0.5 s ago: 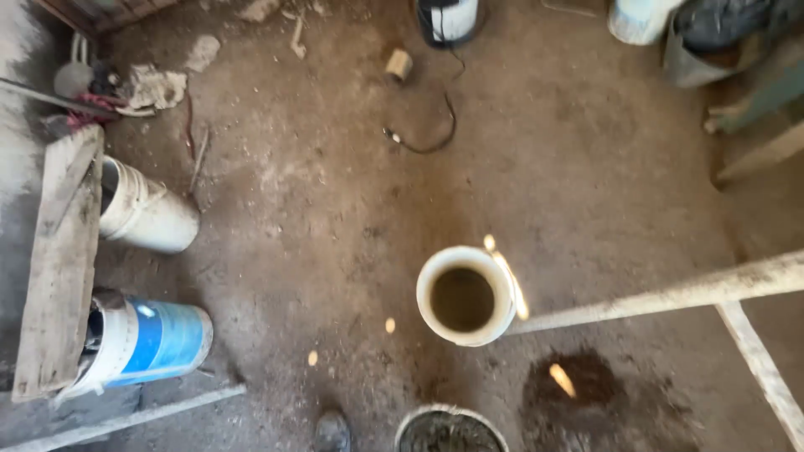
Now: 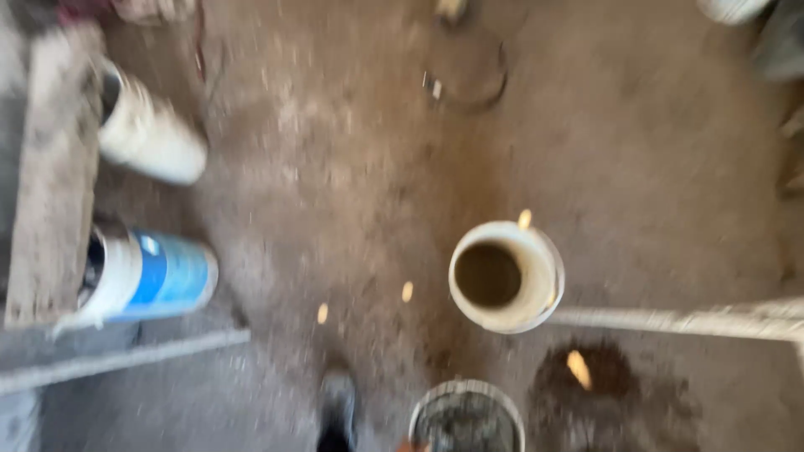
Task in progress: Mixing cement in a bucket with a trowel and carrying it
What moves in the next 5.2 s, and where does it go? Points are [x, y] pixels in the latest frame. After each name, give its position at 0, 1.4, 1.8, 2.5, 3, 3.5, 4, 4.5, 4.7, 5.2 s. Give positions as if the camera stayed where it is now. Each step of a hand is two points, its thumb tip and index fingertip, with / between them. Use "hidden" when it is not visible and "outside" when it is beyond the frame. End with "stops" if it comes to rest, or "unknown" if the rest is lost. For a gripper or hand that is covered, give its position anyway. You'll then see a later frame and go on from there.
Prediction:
small bucket of wet cement: [466, 422] [477, 397] [476, 394] [481, 409] [484, 431] [493, 418] [492, 418] [486, 416] [478, 406] [481, 407]
metal trowel: hidden outside [508, 421] outside outside outside outside outside [538, 451] [525, 435]
left hand: [431, 436]/[416, 431] [448, 417]/[435, 410] [447, 411]/[433, 403] [453, 430]/[435, 425] [460, 442]/[440, 426] [467, 441]/[445, 422] [463, 441]/[443, 419] [466, 439]/[444, 419] [452, 425]/[436, 416] [459, 431]/[440, 423]
right hand: [502, 336]/[507, 346] outside outside outside outside outside outside outside outside outside

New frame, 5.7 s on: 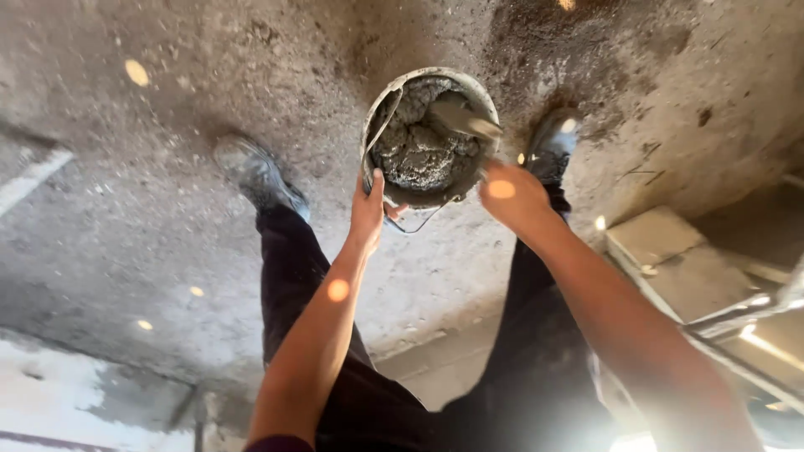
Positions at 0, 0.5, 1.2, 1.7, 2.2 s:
metal trowel: [467, 123] [447, 114] [436, 154] [478, 169] [485, 159]
left hand: [382, 168]/[370, 166] [377, 163]/[369, 162] [378, 197]/[352, 189] [410, 210]/[376, 199] [434, 189]/[435, 189]
right hand: [474, 191]/[488, 187] [459, 173]/[462, 176] [422, 188]/[434, 190] [465, 215]/[478, 219] [526, 189]/[522, 172]

